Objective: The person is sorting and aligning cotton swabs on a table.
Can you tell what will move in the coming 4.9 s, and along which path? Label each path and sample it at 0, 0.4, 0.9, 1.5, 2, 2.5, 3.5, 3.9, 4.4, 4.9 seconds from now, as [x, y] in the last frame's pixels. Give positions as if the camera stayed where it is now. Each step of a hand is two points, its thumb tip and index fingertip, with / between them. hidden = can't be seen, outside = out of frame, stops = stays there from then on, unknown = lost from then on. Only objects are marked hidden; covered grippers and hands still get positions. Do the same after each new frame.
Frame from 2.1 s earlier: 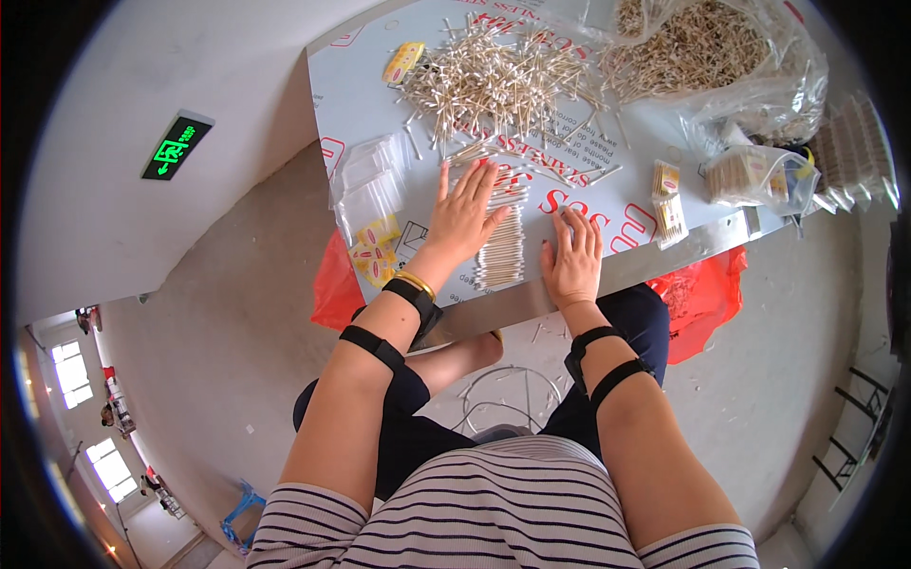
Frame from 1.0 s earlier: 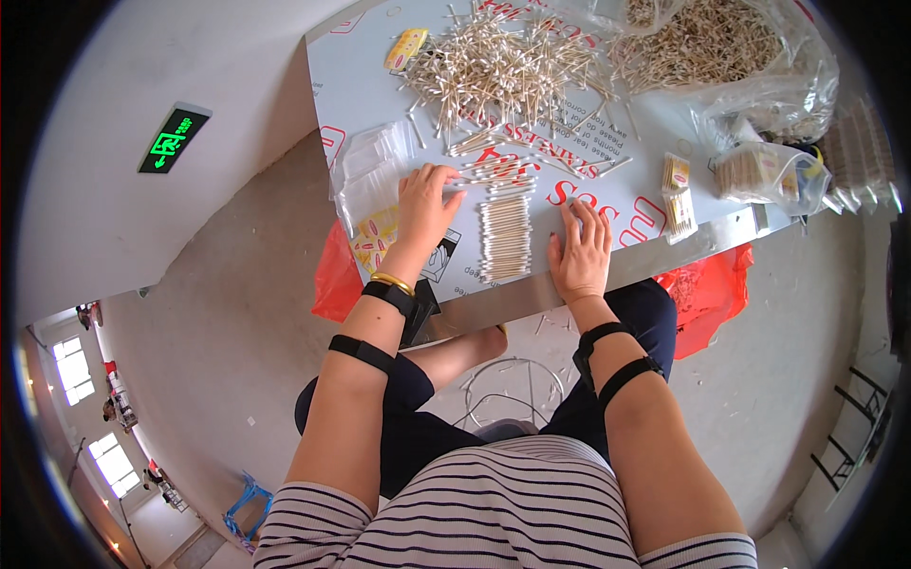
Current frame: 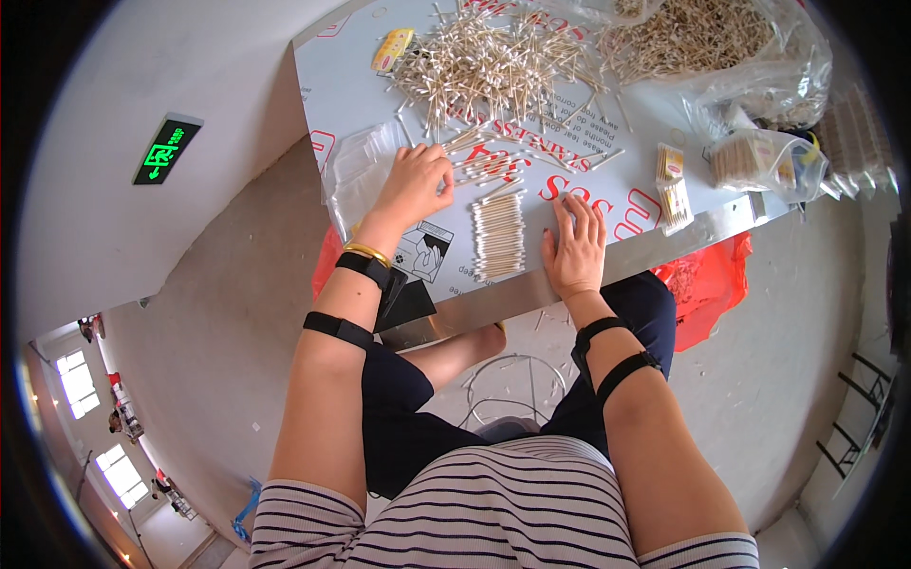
left hand: [446, 187]/[443, 184] [450, 193]/[445, 190] [449, 198]/[446, 196] [438, 199]/[434, 196] [484, 204]/[485, 195] [478, 195]/[476, 194] [533, 241]/[501, 185] [535, 234]/[500, 177] [476, 215]/[440, 177] [492, 225]/[459, 191]

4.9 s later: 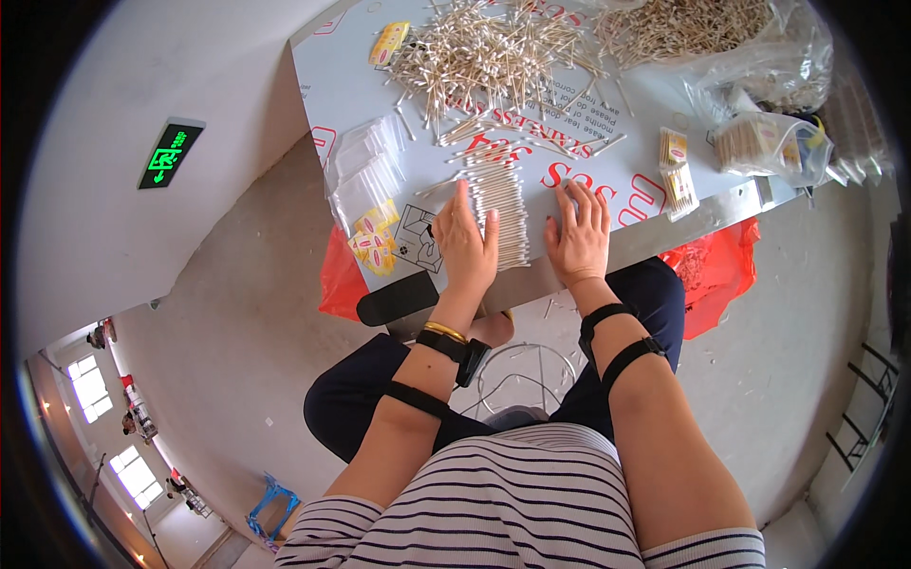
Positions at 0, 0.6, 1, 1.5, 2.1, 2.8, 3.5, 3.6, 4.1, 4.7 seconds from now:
left hand: [494, 214]/[460, 181] [482, 206]/[456, 173] [468, 203]/[461, 173] [478, 200]/[458, 165] [473, 196]/[443, 167] [468, 204]/[454, 194] stops
right hand: [552, 220]/[559, 185] [552, 218]/[559, 185] [545, 194]/[542, 161] [510, 170]/[496, 137] [488, 166]/[476, 151] [494, 137]/[496, 133] [501, 133]/[502, 131] [492, 134]/[489, 131] [491, 133]/[492, 129] [483, 128]/[481, 123]

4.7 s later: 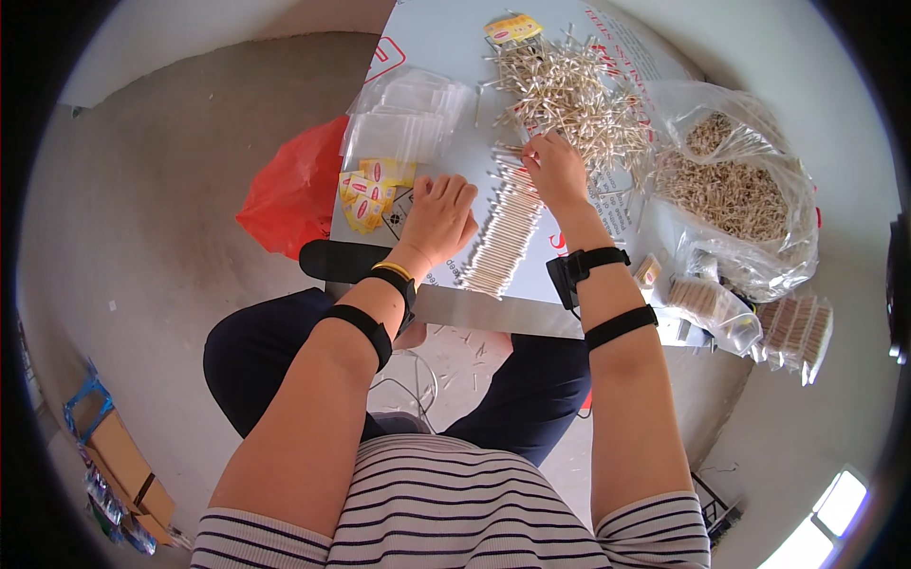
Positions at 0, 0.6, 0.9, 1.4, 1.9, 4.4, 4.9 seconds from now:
left hand: [465, 214]/[470, 196] [463, 213]/[468, 197] [463, 213]/[467, 197] [463, 213]/[467, 197] [475, 212]/[479, 176] [478, 213]/[479, 168] unknown
right hand: [524, 159]/[527, 154] [528, 165]/[531, 164] [531, 168]/[534, 169] [531, 161]/[533, 163] [527, 165]/[527, 166] [545, 158]/[549, 153] [530, 151]/[529, 151]

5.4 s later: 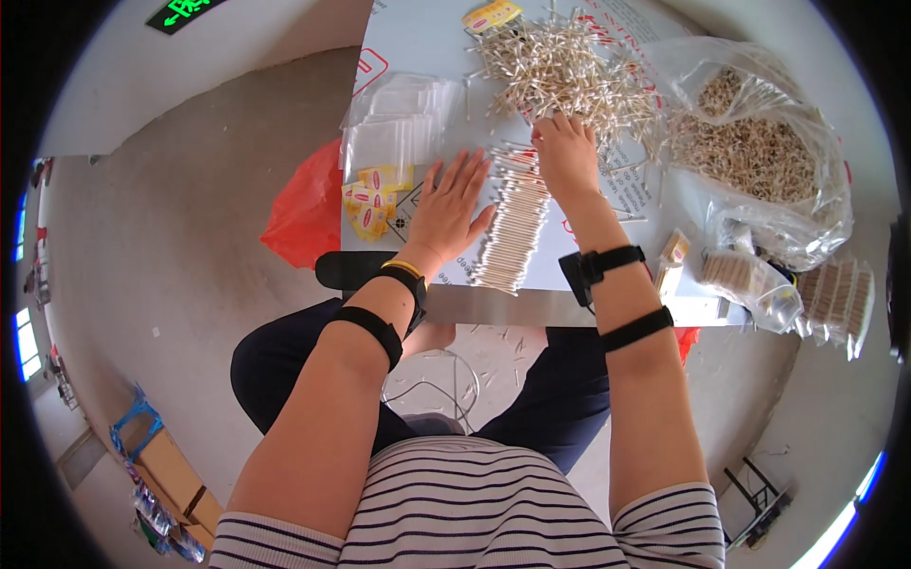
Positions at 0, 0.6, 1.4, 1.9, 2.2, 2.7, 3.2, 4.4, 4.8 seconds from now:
left hand: [492, 206]/[486, 161] [493, 206]/[494, 160] [534, 206]/[524, 147] [532, 196]/[524, 143] [529, 196]/[526, 146] [531, 216]/[537, 163] [542, 209]/[541, 153] [544, 232]/[553, 168] [534, 239]/[553, 181]
right hand: [538, 141]/[537, 140] [573, 250]/[577, 255] [567, 250]/[572, 254] [547, 207]/[560, 174] [566, 217]/[583, 181] [538, 190]/[546, 154] [561, 204]/[577, 169] [553, 227]/[577, 192] [552, 225]/[576, 191]

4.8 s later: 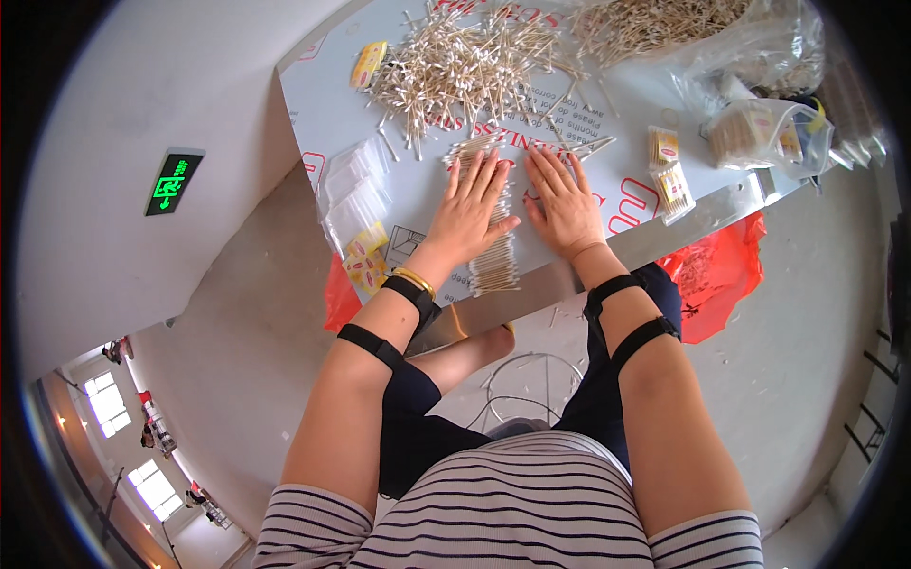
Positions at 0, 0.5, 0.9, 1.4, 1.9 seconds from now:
left hand: [518, 222]/[502, 161] [492, 214]/[475, 163] [494, 209]/[474, 160] [489, 212]/[478, 164] [463, 186]/[465, 172]

